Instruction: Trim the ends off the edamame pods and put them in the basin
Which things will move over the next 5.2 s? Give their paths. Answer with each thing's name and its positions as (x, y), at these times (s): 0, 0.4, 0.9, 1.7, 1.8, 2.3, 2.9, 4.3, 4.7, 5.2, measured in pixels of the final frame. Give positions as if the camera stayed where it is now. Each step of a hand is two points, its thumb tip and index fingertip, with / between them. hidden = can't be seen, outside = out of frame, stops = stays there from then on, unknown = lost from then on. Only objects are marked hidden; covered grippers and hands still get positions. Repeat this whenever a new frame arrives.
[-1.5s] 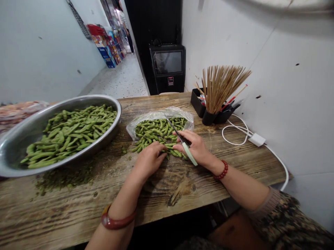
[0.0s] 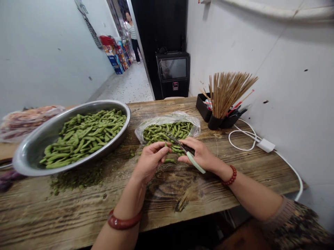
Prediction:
green edamame pod: (168, 145) (164, 148) (164, 148) (163, 145) (163, 146) (163, 149) (156, 146) (163, 148) (164, 149) (166, 144)
left hand: (170, 147)/(171, 145) (172, 150)/(173, 148) (172, 151)/(172, 149) (168, 147)/(168, 144) (169, 148)/(168, 145) (170, 149)/(169, 147) (158, 141)/(158, 144) (172, 148)/(172, 148) (173, 151)/(174, 151) (169, 147)/(169, 145)
right hand: (179, 161)/(177, 144) (179, 169)/(173, 147) (179, 164)/(175, 150) (178, 164)/(174, 146) (177, 165)/(174, 146) (178, 166)/(174, 148) (179, 156)/(178, 142) (179, 165)/(175, 145) (178, 166)/(175, 148) (179, 158)/(177, 145)

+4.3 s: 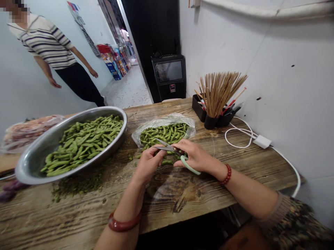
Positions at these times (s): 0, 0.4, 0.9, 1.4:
left hand: (167, 150)/(168, 150) (169, 153)/(170, 153) (164, 150)/(165, 147) (160, 148)/(159, 145)
right hand: (175, 167)/(170, 148) (175, 167)/(171, 150) (175, 160)/(173, 147) (175, 164)/(171, 145)

